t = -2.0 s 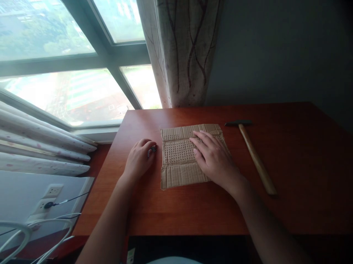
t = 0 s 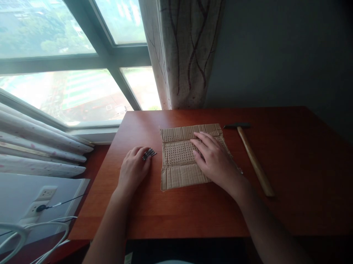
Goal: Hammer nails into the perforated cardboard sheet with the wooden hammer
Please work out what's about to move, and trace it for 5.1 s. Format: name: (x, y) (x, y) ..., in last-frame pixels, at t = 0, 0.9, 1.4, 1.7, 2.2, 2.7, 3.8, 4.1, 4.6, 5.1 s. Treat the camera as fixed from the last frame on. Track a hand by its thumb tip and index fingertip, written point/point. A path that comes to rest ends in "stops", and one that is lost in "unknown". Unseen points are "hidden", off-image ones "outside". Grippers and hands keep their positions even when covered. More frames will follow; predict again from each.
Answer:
perforated cardboard sheet: (191, 155) (191, 155) (191, 155) (191, 155) (191, 155) (191, 155) (197, 152) (200, 155) (202, 156) (205, 155)
wooden-handled hammer: (250, 152) (250, 152) (250, 152) (249, 151) (249, 150) (249, 150) (240, 129) stops
steel nail: hidden (154, 155) (155, 155) (156, 156) (155, 158) (154, 158) (160, 148) (162, 149) (168, 151) (170, 151)
left hand: (149, 157)/(150, 151) (151, 157)/(151, 159) (153, 157)/(152, 158) (153, 157)/(153, 159) (154, 158)/(152, 161) (153, 159)/(152, 161) (163, 150)/(160, 151) (165, 151)/(163, 152) (170, 153)/(167, 156) (174, 154)/(170, 156)
right hand: (197, 151)/(190, 141) (233, 134)/(229, 132) (251, 139)/(252, 142) (245, 140)/(247, 142) (244, 140)/(245, 141) (243, 140)/(244, 142) (224, 136)/(219, 132) (225, 138)/(221, 131) (227, 138)/(222, 133) (228, 138)/(224, 133)

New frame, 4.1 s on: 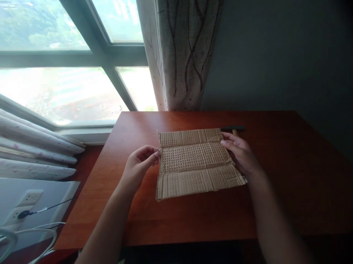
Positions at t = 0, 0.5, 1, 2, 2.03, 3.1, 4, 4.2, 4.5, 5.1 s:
perforated cardboard sheet: (196, 159) (201, 161) stops
wooden-handled hammer: (236, 133) (236, 133) (236, 133) (236, 133) (236, 133) (236, 133) (236, 133) (236, 133) (236, 133) (243, 151)
steel nail: (158, 152) (164, 153) (167, 154) (184, 134) (184, 134) (182, 135) stops
left hand: (162, 154)/(159, 155) (166, 156)/(163, 159) (170, 157)/(166, 159) (186, 137)/(183, 136) (186, 136)/(183, 136) (183, 138)/(182, 138) stops
right hand: (221, 141)/(217, 134) (223, 141)/(218, 136) (224, 141)/(220, 136) (223, 140)/(220, 134) (223, 140)/(220, 134) (221, 142)/(221, 135) (221, 142)/(221, 134) (221, 142)/(220, 134) (221, 142)/(220, 134) (234, 147)/(241, 147)

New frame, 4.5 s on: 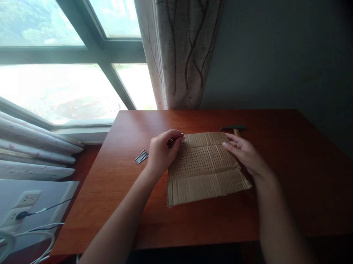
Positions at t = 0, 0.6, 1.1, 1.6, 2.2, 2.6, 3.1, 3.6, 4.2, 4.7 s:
wooden-handled hammer: (237, 133) (244, 150) (258, 145) (214, 135) (215, 132) (216, 135) (220, 137) (213, 137) stops
left hand: (183, 139)/(182, 139) (181, 140)/(182, 139) (182, 140)/(184, 139) (181, 139)/(184, 138) (181, 139)/(184, 138) (181, 140)/(184, 138) (184, 150)/(182, 141) stops
right hand: (222, 143)/(221, 134) (235, 147)/(242, 147) (251, 134)/(247, 135) (217, 143)/(222, 150) (215, 140)/(222, 148) (217, 141)/(221, 149) (222, 144)/(221, 148) (215, 143)/(214, 146) (214, 145)/(210, 144) (214, 146)/(210, 145)

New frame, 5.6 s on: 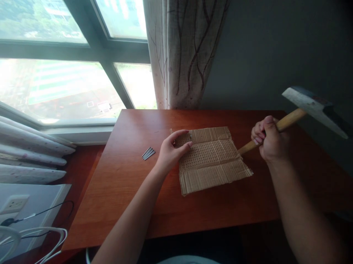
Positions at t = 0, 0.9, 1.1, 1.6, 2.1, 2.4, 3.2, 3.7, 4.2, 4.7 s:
wooden-handled hammer: (283, 123) (290, 126) (292, 125) (294, 127) (294, 127) (296, 128) (297, 129) (303, 130) (300, 130) (297, 128)
steel nail: hidden hidden hidden hidden hidden (147, 150) (145, 139) (189, 133) stops
left hand: (192, 143)/(189, 134) (147, 150)/(147, 151) (147, 150)/(147, 150) (146, 150)/(146, 151) (147, 150)/(147, 151) (147, 150)/(146, 151) (147, 141)/(146, 138) (188, 133)/(189, 132) stops
right hand: (268, 117)/(264, 132) (271, 118)/(273, 135) (273, 118)/(274, 135) (275, 119)/(274, 135) (274, 120)/(275, 135) (275, 121)/(275, 135) (278, 121)/(276, 137) (281, 123)/(279, 138) (278, 123)/(278, 138) (277, 122)/(277, 137)

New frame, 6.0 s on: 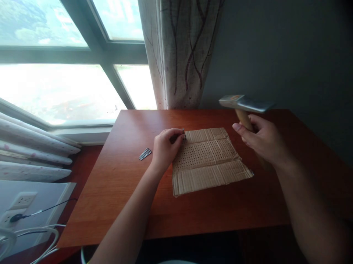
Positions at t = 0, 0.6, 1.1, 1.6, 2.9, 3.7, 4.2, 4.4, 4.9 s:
wooden-handled hammer: (247, 124) (207, 125) (207, 123) (207, 126) (204, 131) (257, 112) (270, 120) (272, 121) (284, 118)
left hand: (183, 137)/(184, 135) (182, 137)/(184, 135) (181, 137)/(184, 135) (181, 137)/(184, 137) (186, 143)/(183, 135) (185, 144)/(183, 136) (185, 144)/(184, 134) (177, 135)/(174, 123) (143, 150)/(143, 152)
right hand: (233, 128)/(242, 131) (202, 134)/(219, 137) (204, 129)/(219, 137) (205, 131)/(220, 139) (202, 135)/(214, 142) (239, 108)/(247, 124) (252, 113)/(253, 129) (253, 113)/(258, 130) (264, 111)/(267, 127)

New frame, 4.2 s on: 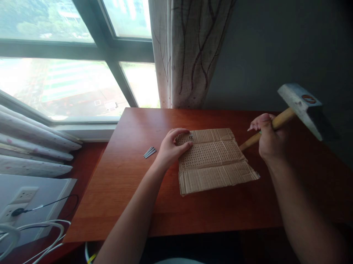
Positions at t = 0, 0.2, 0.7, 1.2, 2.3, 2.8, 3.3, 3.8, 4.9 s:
wooden-handled hammer: (279, 122) (281, 123) (293, 121) (296, 124) (298, 124) (296, 125) (294, 126) stops
steel nail: hidden hidden hidden (149, 149) (187, 132) stops
left hand: (191, 143)/(190, 133) (184, 135)/(181, 123) (148, 148)/(148, 150) (149, 150)/(147, 153) (186, 133)/(187, 133) stops
right hand: (262, 115)/(260, 131) (262, 115)/(266, 131) (272, 113)/(275, 129) (277, 116)/(277, 133) (279, 117)/(278, 134) (275, 118)/(276, 135) (273, 119)/(275, 136) stops

